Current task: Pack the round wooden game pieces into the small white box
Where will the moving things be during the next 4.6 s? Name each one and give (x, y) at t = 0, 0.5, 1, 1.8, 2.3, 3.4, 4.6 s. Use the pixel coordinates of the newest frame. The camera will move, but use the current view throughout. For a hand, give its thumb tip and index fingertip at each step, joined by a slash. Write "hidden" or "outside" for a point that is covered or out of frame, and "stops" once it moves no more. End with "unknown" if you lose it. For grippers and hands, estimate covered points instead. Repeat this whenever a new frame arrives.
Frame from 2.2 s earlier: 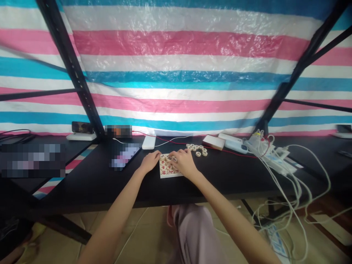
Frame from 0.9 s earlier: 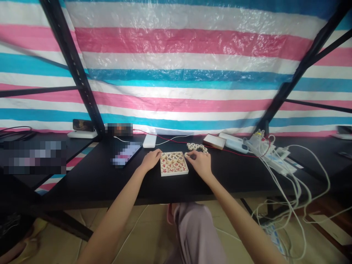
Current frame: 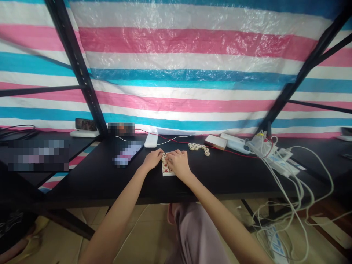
round wooden game piece: (207, 153) (207, 153) (207, 153) (206, 159) (179, 159) (165, 159) (165, 159)
right hand: (167, 159)/(166, 160) (165, 159)/(164, 156) (166, 160)/(164, 160) (208, 162)/(204, 161) (181, 161)/(182, 161) (167, 166)/(166, 165) (168, 164)/(167, 165)

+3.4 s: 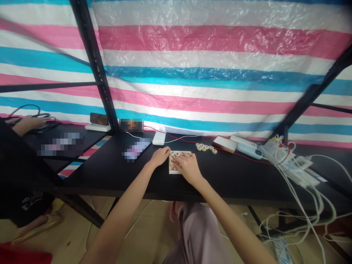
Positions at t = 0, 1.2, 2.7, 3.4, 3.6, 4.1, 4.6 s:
round wooden game piece: (199, 149) (199, 149) (196, 158) (179, 158) (180, 159) (182, 158) hidden
right hand: (174, 163)/(173, 162) (175, 162)/(174, 163) (196, 160)/(194, 158) (182, 162)/(178, 158) (181, 164)/(178, 163) (186, 159)/(182, 158) (202, 152)/(201, 150)

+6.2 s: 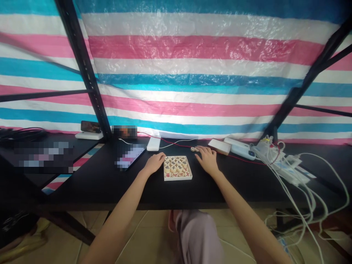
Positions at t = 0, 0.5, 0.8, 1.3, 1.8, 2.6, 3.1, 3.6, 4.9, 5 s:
round wooden game piece: (193, 149) (193, 156) (194, 165) (188, 167) (188, 167) hidden hidden hidden hidden hidden
round wooden game piece: (209, 155) (209, 155) (209, 155) (209, 155) (209, 155) (203, 160) (191, 170) (189, 172) hidden hidden
round wooden game piece: (206, 152) (206, 152) (206, 152) (206, 152) (206, 152) (206, 152) (206, 152) (206, 152) (205, 156) (202, 159)
right hand: (196, 154)/(194, 149) (195, 160)/(194, 158) (195, 166)/(196, 163) (188, 169)/(188, 163) (188, 169)/(186, 170) (202, 160)/(203, 161) (192, 173)/(193, 172) (190, 174)/(190, 174) (204, 156)/(204, 158) (203, 157)/(203, 158)

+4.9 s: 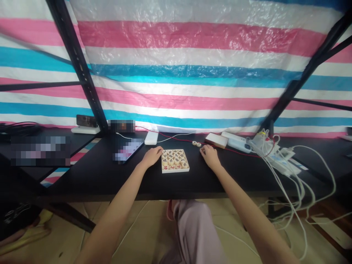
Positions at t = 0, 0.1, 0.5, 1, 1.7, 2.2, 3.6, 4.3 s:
round wooden game piece: (202, 149) (199, 152) (180, 159) (179, 165) hidden hidden hidden hidden
round wooden game piece: (199, 144) (199, 144) (199, 144) (199, 144) (199, 144) (188, 153) hidden hidden
round wooden game piece: (194, 143) (194, 143) (194, 143) (194, 143) (194, 143) (194, 143) (194, 143) (188, 148)
right hand: (202, 150)/(202, 151) (200, 150)/(200, 151) (182, 163)/(180, 159) (180, 168)/(179, 166) (199, 147)/(198, 143) (190, 154)/(190, 155) (190, 149)/(187, 146) (188, 147)/(189, 149)

